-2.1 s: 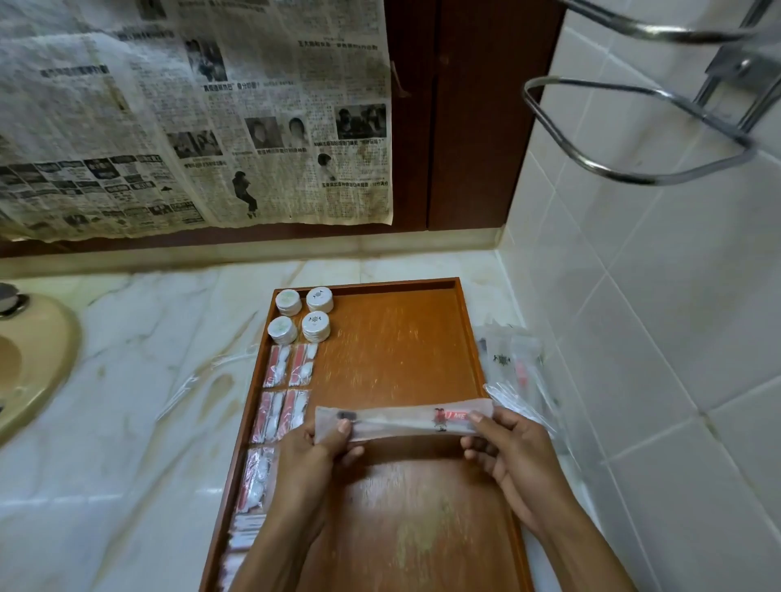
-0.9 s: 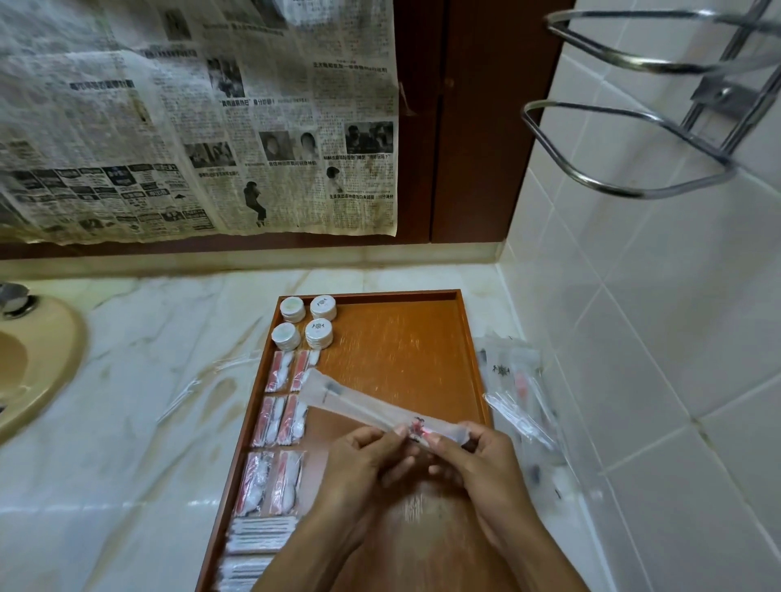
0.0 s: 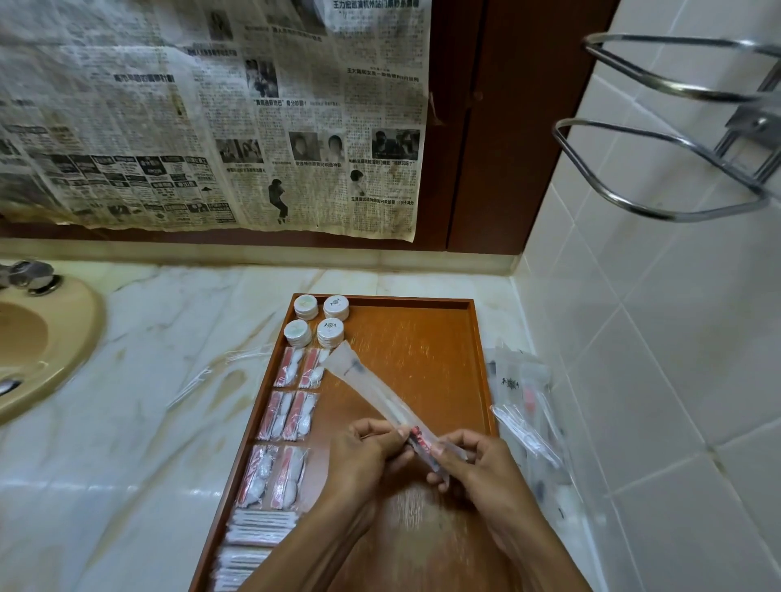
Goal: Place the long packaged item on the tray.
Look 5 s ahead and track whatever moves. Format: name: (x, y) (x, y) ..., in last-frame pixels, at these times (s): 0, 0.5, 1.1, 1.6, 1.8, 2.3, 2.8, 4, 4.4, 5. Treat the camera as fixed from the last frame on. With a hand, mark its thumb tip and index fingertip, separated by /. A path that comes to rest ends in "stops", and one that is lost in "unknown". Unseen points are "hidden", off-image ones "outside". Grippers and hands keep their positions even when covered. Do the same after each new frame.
long frosted toothbrush packet: (388, 406) (402, 394) (387, 407) (405, 414) (419, 412) (422, 416) (424, 413) (392, 389) (400, 347) (412, 304)
left hand: (409, 433)/(405, 436) (430, 439)/(412, 428) (417, 427)/(420, 431) (378, 398)/(371, 401) (374, 401)/(363, 405) (364, 405)/(364, 412) (355, 399)/(367, 409) (341, 375)/(346, 381) (337, 335)/(340, 348) (372, 292)/(351, 286)
right hand: (429, 447)/(428, 453) (423, 459)/(428, 463) (435, 441)/(431, 436) (458, 431)/(447, 438) (478, 420)/(467, 419) (478, 421)/(470, 423) (481, 412)/(469, 419) (454, 390)/(450, 391) (467, 345)/(461, 348) (470, 303)/(468, 311)

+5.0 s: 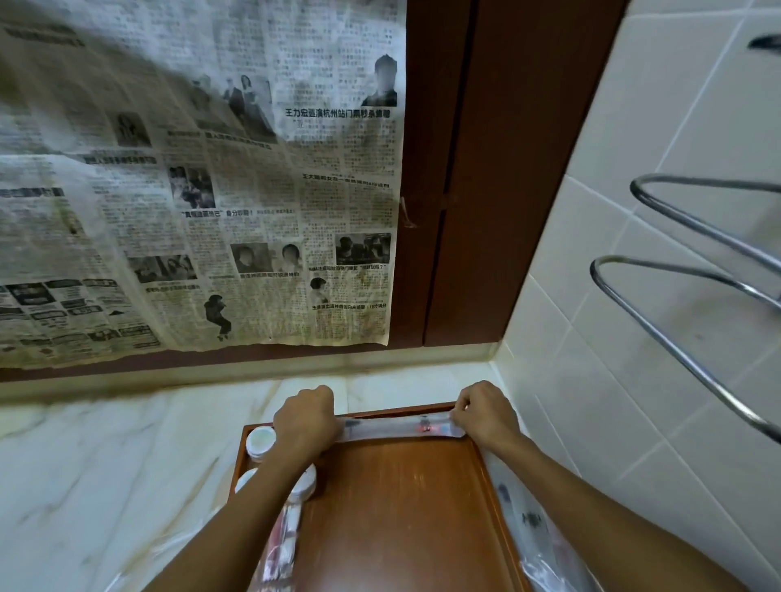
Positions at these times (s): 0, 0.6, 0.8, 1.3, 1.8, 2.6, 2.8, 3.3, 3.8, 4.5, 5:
left hand: (345, 413)/(320, 411) (370, 435)/(363, 431) (387, 452)/(374, 428) (389, 459)/(372, 424) (389, 471)/(378, 436) outside/(539, 585) outside outside/(560, 591) outside/(451, 591) outside outside
right hand: (460, 408)/(460, 418) (434, 419)/(431, 414) (432, 426)/(428, 417) (440, 427)/(444, 420) (443, 437)/(440, 422) outside outside outside outside outside outside

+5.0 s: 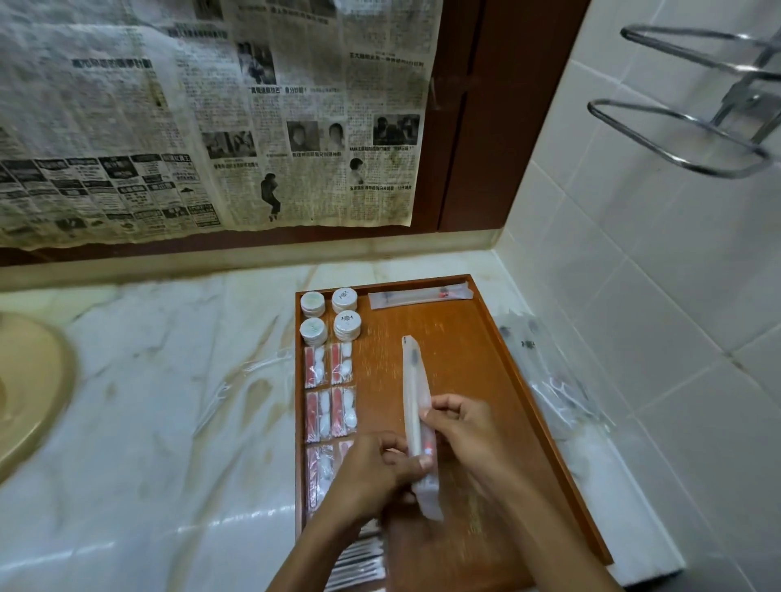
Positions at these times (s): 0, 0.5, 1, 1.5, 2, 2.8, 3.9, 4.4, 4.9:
long frosted toothbrush packet: (419, 421) (418, 447) (423, 419) (418, 426) (416, 434) (413, 446) (402, 445) (403, 424) (415, 421)
left hand: (432, 458)/(417, 464) (376, 401)/(372, 401) (355, 393)/(366, 399) (353, 407)/(360, 414) (355, 421)/(362, 417) (362, 428)/(365, 410) (350, 421)/(355, 399) (345, 423)/(353, 420) (352, 422)/(353, 426)
right hand: (419, 412)/(414, 410) (417, 433)/(402, 451) (466, 431)/(453, 438) (460, 431)/(454, 431) (461, 448)/(463, 441) (462, 466)/(459, 466) (456, 466)/(453, 470) (458, 437)/(453, 422) (463, 421)/(455, 423)

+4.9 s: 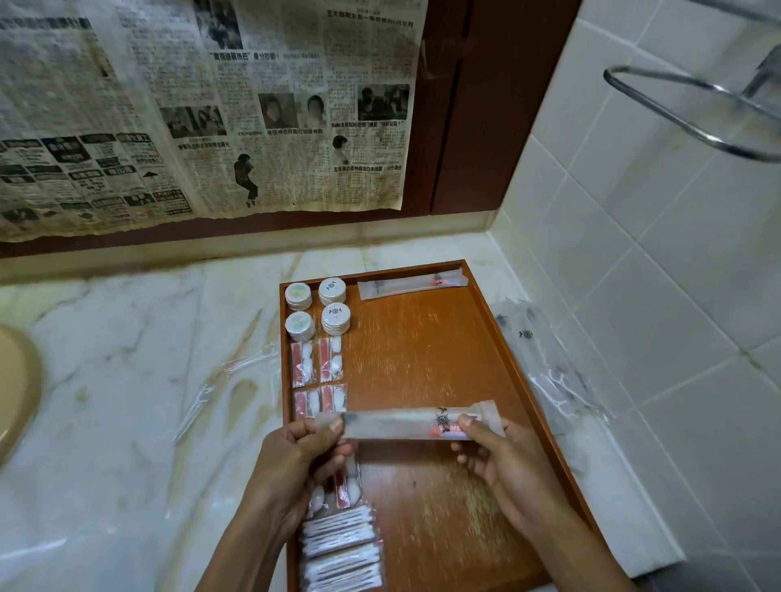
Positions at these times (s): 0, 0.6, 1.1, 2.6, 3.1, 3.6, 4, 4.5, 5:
long frosted toothbrush packet: (410, 424) (402, 424) (419, 417) (410, 412) (415, 405) (393, 401) (412, 404) (409, 403) (391, 399)
left hand: (343, 429)/(345, 431) (343, 431)/(346, 423) (358, 418)/(361, 417) (332, 399)/(347, 403) (332, 400)/(349, 406) (312, 401)/(330, 402) (331, 402)/(347, 402) (331, 400)/(347, 400) (315, 392)/(331, 391)
right hand: (460, 424)/(452, 424) (455, 419)/(446, 421) (458, 411)/(448, 413) (436, 407)/(426, 417) (420, 418)/(431, 412) (422, 404)/(420, 398) (414, 417)/(420, 405) (421, 406)/(426, 395) (446, 389)/(432, 397)

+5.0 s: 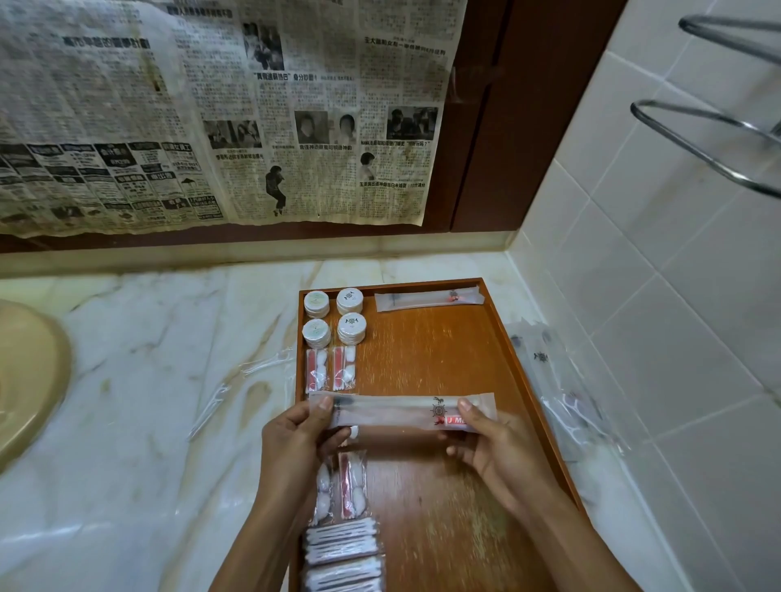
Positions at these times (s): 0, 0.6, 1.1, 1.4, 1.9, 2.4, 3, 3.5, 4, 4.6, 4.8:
long frosted toothbrush packet: (403, 411) (412, 412) (408, 430) (405, 445) (427, 417) (449, 347) (438, 315) stops
left hand: (329, 398)/(343, 399) (333, 407)/(351, 414) (329, 422)/(345, 430) (337, 441)/(348, 444) (345, 415)/(361, 422) (382, 339)/(383, 352) (379, 306)/(371, 310) (380, 309)/(368, 309) (385, 306)/(371, 308) (432, 308)/(432, 313) (472, 333)/(471, 337)
right hand: (458, 406)/(443, 413) (464, 406)/(454, 408) (460, 423)/(451, 426) (465, 433)/(452, 438) (489, 398)/(477, 408) (507, 330)/(505, 339) (484, 299)/(489, 305) (476, 304)/(484, 296) (475, 296)/(485, 290) (530, 287)/(533, 277) (549, 328)/(551, 320)

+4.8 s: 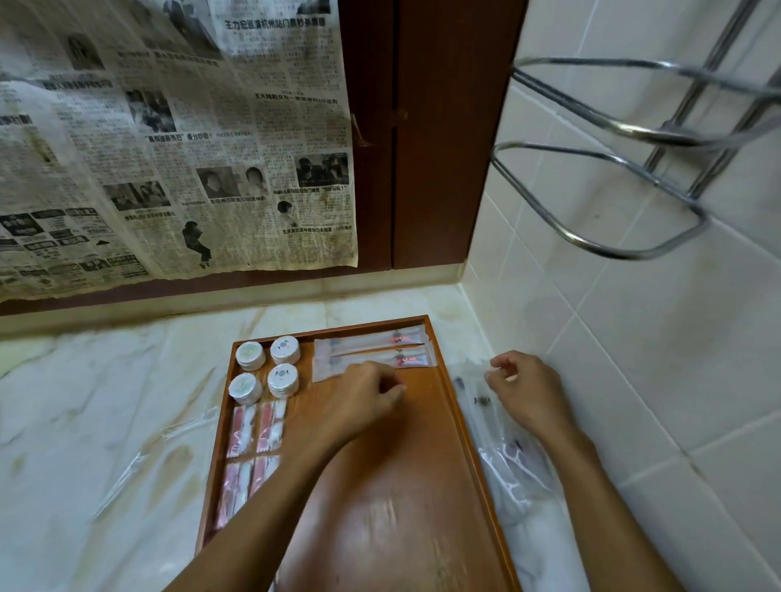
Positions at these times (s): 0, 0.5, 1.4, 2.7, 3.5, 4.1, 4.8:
bunch of thin translucent packets: hidden (499, 467) (506, 476) (500, 489) (190, 425) (173, 506) (179, 515)
clear toiletry packet with red tube: (512, 427) (511, 422) hidden hidden hidden hidden (492, 442)
left hand: (403, 383)/(404, 387) (441, 413)/(444, 419) (486, 436)/(483, 396) (488, 442)/(480, 432) (108, 469)/(87, 467) (150, 568)/(147, 560) (366, 445)/(369, 442)
right hand: (488, 372)/(492, 362) (496, 380)/(498, 387) (520, 512)/(526, 489) (513, 469)/(503, 458) (492, 429)/(488, 412) (490, 432)/(488, 415) (480, 431)/(498, 434)

